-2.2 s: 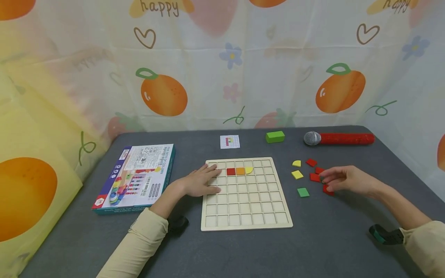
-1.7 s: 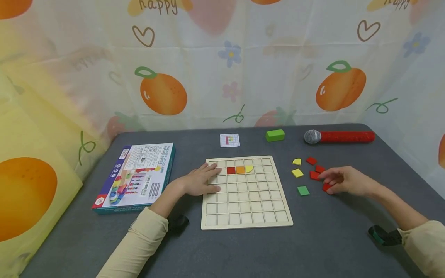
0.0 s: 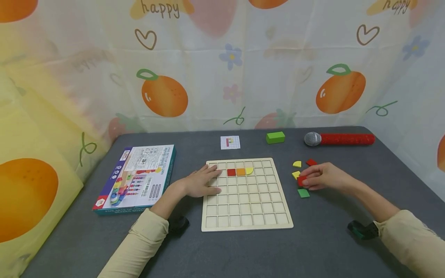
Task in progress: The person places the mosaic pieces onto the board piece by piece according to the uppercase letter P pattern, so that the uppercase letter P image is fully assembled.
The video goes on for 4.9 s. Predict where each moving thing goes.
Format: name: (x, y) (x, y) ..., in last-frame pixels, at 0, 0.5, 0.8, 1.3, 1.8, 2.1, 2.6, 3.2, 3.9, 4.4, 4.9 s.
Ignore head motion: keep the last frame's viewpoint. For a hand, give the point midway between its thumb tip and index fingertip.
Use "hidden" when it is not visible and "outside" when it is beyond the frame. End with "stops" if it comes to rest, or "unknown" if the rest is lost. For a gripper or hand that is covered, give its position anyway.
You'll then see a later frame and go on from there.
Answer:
red square mosaic tile: (302, 181) (284, 179) (272, 179) (256, 178) (244, 179) (238, 180) (234, 180) stops
right hand: (296, 179) (279, 177) (268, 178) (252, 176) (239, 176) (233, 177) (229, 178) (229, 175) (236, 172) (261, 165) (282, 160)

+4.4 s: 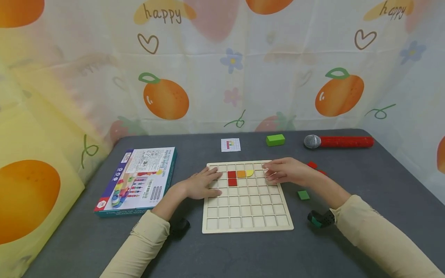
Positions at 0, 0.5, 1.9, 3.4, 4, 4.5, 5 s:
red square mosaic tile: (315, 181) (315, 181) (314, 181) (308, 175) (286, 178) (265, 182) (249, 186)
right hand: (261, 167) (282, 162) (306, 170) (303, 173) (280, 175) (260, 179) (244, 184)

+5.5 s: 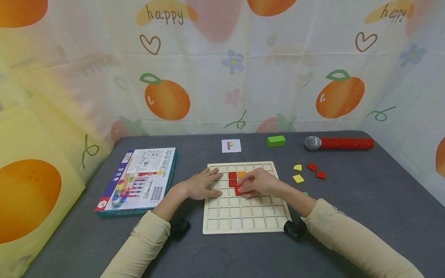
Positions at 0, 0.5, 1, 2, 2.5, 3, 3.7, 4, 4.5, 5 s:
right hand: (234, 188) (230, 190) (230, 189) (245, 179) (268, 167) (287, 162) (307, 157) (313, 156) (313, 161) (312, 170)

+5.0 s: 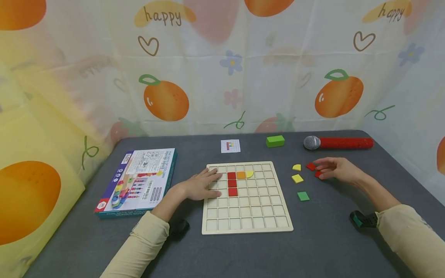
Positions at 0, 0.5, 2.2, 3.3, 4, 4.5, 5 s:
red square mosaic tile: (318, 175) (322, 174) (302, 176) (277, 184) (259, 191) (247, 197) (238, 200)
right hand: (311, 170) (311, 172) (296, 175) (273, 183) (255, 190) (243, 195) (234, 197)

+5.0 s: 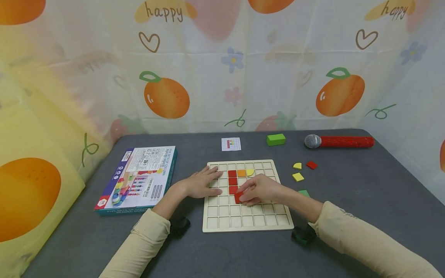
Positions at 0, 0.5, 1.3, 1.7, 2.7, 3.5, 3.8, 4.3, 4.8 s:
right hand: (234, 196) (231, 197) (232, 193) (244, 185) (284, 159) (305, 154) (309, 152) (312, 155) (304, 161)

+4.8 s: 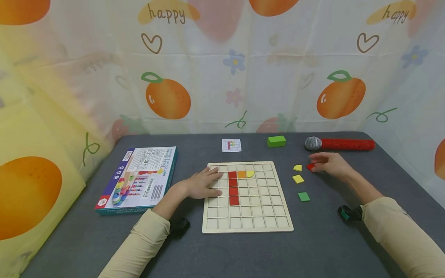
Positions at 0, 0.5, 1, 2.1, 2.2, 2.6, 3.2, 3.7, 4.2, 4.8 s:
red square mosaic tile: (311, 167) (313, 166) (315, 163) (298, 170) (296, 171) (285, 177) (272, 187) (260, 194) (249, 204) (240, 209)
right hand: (304, 163) (304, 165) (307, 164) (293, 169) (290, 170) (280, 177) (267, 185) (256, 193) (244, 201) (236, 206)

